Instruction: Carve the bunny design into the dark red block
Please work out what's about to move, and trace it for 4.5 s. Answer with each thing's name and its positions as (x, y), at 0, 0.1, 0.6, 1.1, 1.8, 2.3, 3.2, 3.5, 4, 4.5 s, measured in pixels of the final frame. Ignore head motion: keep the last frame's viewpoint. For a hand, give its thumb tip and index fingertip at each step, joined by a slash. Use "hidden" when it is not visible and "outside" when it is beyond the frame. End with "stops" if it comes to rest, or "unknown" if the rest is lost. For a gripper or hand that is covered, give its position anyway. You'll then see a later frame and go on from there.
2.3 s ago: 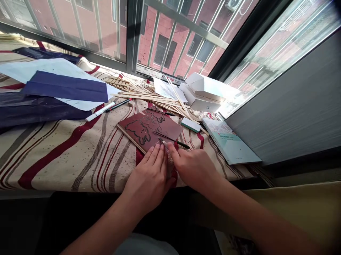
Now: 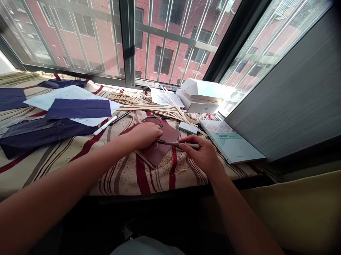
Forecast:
gray-handled carving knife: (180, 145) (179, 143) (169, 124) (156, 125) (161, 128) (158, 125) (160, 125) (164, 123) (162, 124) (153, 122)
thin black-handled metal tool: (168, 142) (167, 139) (153, 117) (152, 117) (151, 116) (151, 116) (151, 116) (151, 116) (151, 116) hidden
left hand: (155, 137)/(155, 140) (155, 133)/(155, 136) (140, 117)/(139, 116) (149, 128)/(148, 125) (150, 128)/(150, 123) (151, 128)/(149, 125) (151, 127)/(149, 125) (151, 126)/(151, 123) (152, 128)/(151, 124) (150, 126)/(150, 128)
right hand: (176, 145)/(179, 145) (174, 144)/(179, 143) (164, 109)/(170, 117) (143, 104)/(150, 114) (155, 106)/(162, 120) (151, 100)/(157, 115) (159, 103)/(163, 117) (160, 97)/(166, 114) (152, 100)/(162, 113) (141, 106)/(149, 115)

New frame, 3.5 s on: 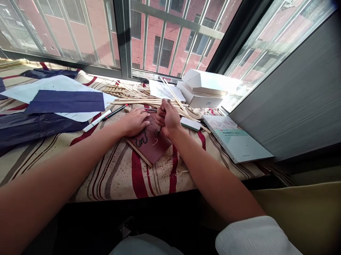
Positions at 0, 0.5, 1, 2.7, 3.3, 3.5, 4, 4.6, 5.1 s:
gray-handled carving knife: (164, 118) (161, 119) (151, 117) (151, 117) (160, 117) (157, 117) (154, 117) (153, 118) (156, 119)
left hand: (149, 122)/(149, 118) (151, 124)/(150, 120) (148, 122)/(148, 124) (144, 120)/(143, 120) (146, 119)/(144, 118) (146, 119)/(144, 119) (145, 119)/(144, 120) (144, 122)/(143, 124) (146, 118)/(142, 122)
right hand: (159, 88)/(166, 108) (150, 92)/(162, 107) (137, 99)/(147, 109) (135, 100)/(144, 110) (148, 97)/(156, 110) (146, 94)/(155, 109) (139, 99)/(149, 110) (138, 95)/(150, 112) (148, 97)/(154, 110)

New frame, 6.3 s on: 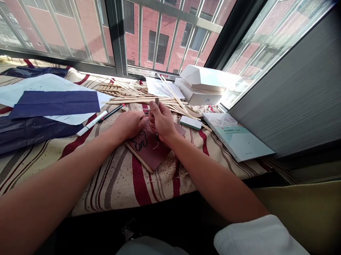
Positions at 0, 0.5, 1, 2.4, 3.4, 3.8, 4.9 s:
gray-handled carving knife: (157, 118) (153, 119) (149, 120) (156, 120) (155, 117) (165, 123) (163, 118)
left hand: (145, 118)/(141, 123) (143, 120)/(142, 125) (143, 124)/(143, 126) (134, 154)/(133, 145) (132, 153)/(128, 141) (131, 153)/(128, 139) (138, 149)/(129, 138)
right hand: (144, 94)/(154, 110) (136, 97)/(149, 113) (130, 102)/(147, 117) (146, 103)/(152, 107) (140, 93)/(152, 110) (162, 94)/(165, 111) (151, 91)/(162, 107)

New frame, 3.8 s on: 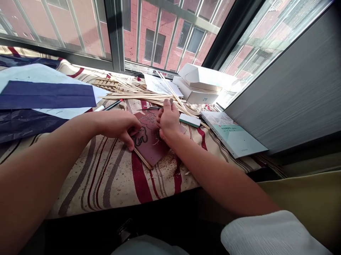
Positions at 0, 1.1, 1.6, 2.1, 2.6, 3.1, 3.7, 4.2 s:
gray-handled carving knife: (166, 119) (163, 114) (166, 115) (168, 116) (163, 114) (160, 113) (164, 115) (161, 114)
left hand: (130, 150)/(127, 134) (137, 146)/(129, 134) (137, 146)/(129, 134) (136, 146)/(127, 134) stops
right hand: (163, 89)/(165, 107) (153, 85)/(163, 102) unknown

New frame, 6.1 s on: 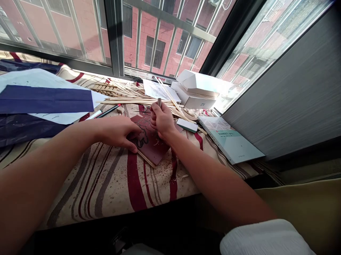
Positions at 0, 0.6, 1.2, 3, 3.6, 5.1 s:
right hand: (149, 102)/(155, 109) (154, 100)/(159, 109) (139, 99)/(151, 111) (150, 97)/(159, 111) (155, 97)/(162, 112) (148, 93)/(156, 108)

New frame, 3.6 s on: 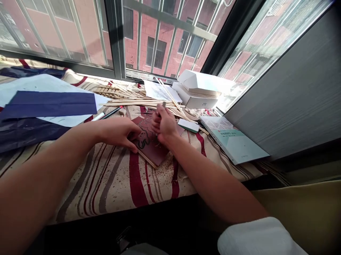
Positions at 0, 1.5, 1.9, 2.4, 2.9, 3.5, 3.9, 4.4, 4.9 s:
gray-handled carving knife: (161, 123) (159, 118) (157, 118) (157, 120) (160, 119) (155, 120) (166, 117) (160, 119) (163, 121)
right hand: (155, 98)/(162, 113) (148, 94)/(157, 109) (150, 90)/(158, 113) (146, 91)/(157, 115) (150, 97)/(158, 111) (142, 96)/(154, 114) (159, 87)/(166, 109) (148, 98)/(158, 112) (153, 98)/(161, 110)

